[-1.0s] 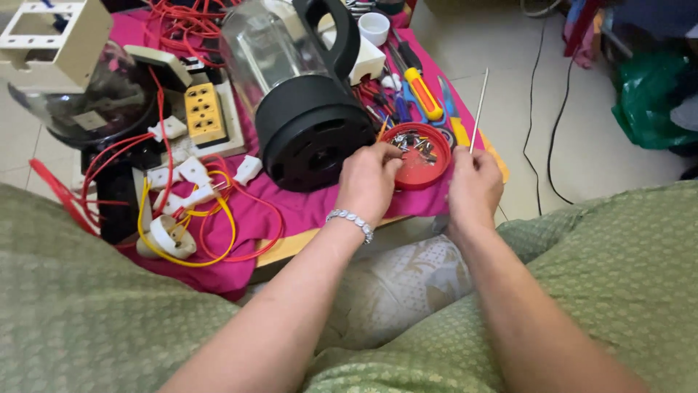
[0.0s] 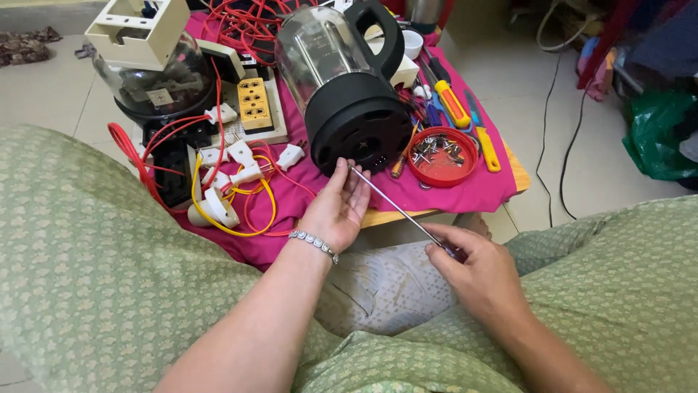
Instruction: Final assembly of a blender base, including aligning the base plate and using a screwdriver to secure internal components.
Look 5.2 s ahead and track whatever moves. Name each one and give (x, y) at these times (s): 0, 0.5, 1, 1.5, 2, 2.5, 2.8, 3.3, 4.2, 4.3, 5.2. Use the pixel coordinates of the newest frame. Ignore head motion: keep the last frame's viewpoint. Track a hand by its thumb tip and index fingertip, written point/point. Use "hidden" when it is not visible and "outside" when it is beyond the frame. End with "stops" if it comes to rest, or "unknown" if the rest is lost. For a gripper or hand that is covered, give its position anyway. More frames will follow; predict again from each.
long screwdriver with red handle: (414, 223) (416, 224) (416, 219) (419, 218) (412, 226) (413, 226) (418, 221) (426, 220) (419, 185) (414, 177) (379, 130)
glass blender jar with black base and handle: (341, 91) (341, 91) (341, 91) (341, 91) (341, 91) (341, 91) (341, 91) (340, 91) (332, 68) (333, 61) (334, 68)
left hand: (339, 162)/(352, 165) (343, 162)/(353, 166) (353, 151)/(364, 157) (336, 152)/(353, 159) (349, 160)/(357, 158) (350, 157)/(358, 161) (314, 164)/(322, 176) (354, 170)/(307, 143) (326, 115)/(282, 72) (324, 105)/(280, 63) (341, 110)/(288, 72)
right hand: (432, 253)/(426, 230) (432, 253)/(425, 229) (427, 252)/(426, 226) (431, 251)/(432, 229) (427, 253)/(415, 239) (428, 252)/(418, 237) (433, 249)/(426, 235) (444, 249)/(430, 234) (437, 214)/(428, 195) (431, 204)/(421, 182) (396, 149)/(387, 146)

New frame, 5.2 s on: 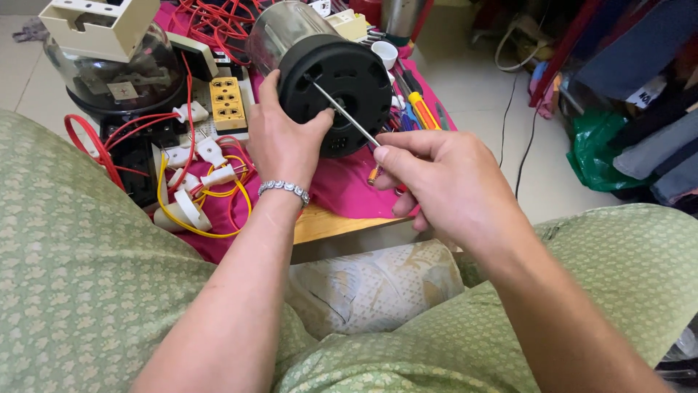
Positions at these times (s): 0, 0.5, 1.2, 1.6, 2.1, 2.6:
long screwdriver with red handle: (368, 135) (366, 133) (372, 157) (366, 155) (363, 161) (365, 165)
left hand: (326, 114)/(274, 74) (329, 116)/(277, 77) (329, 120)/(278, 79) (329, 121)/(278, 81) (329, 128)/(280, 85) (330, 130)/(281, 88)
right hand: (385, 154)/(374, 151) (381, 152)/(374, 146) (373, 178)/(378, 162) (381, 160)/(372, 169) (374, 174)/(374, 183) (377, 179)/(374, 188)

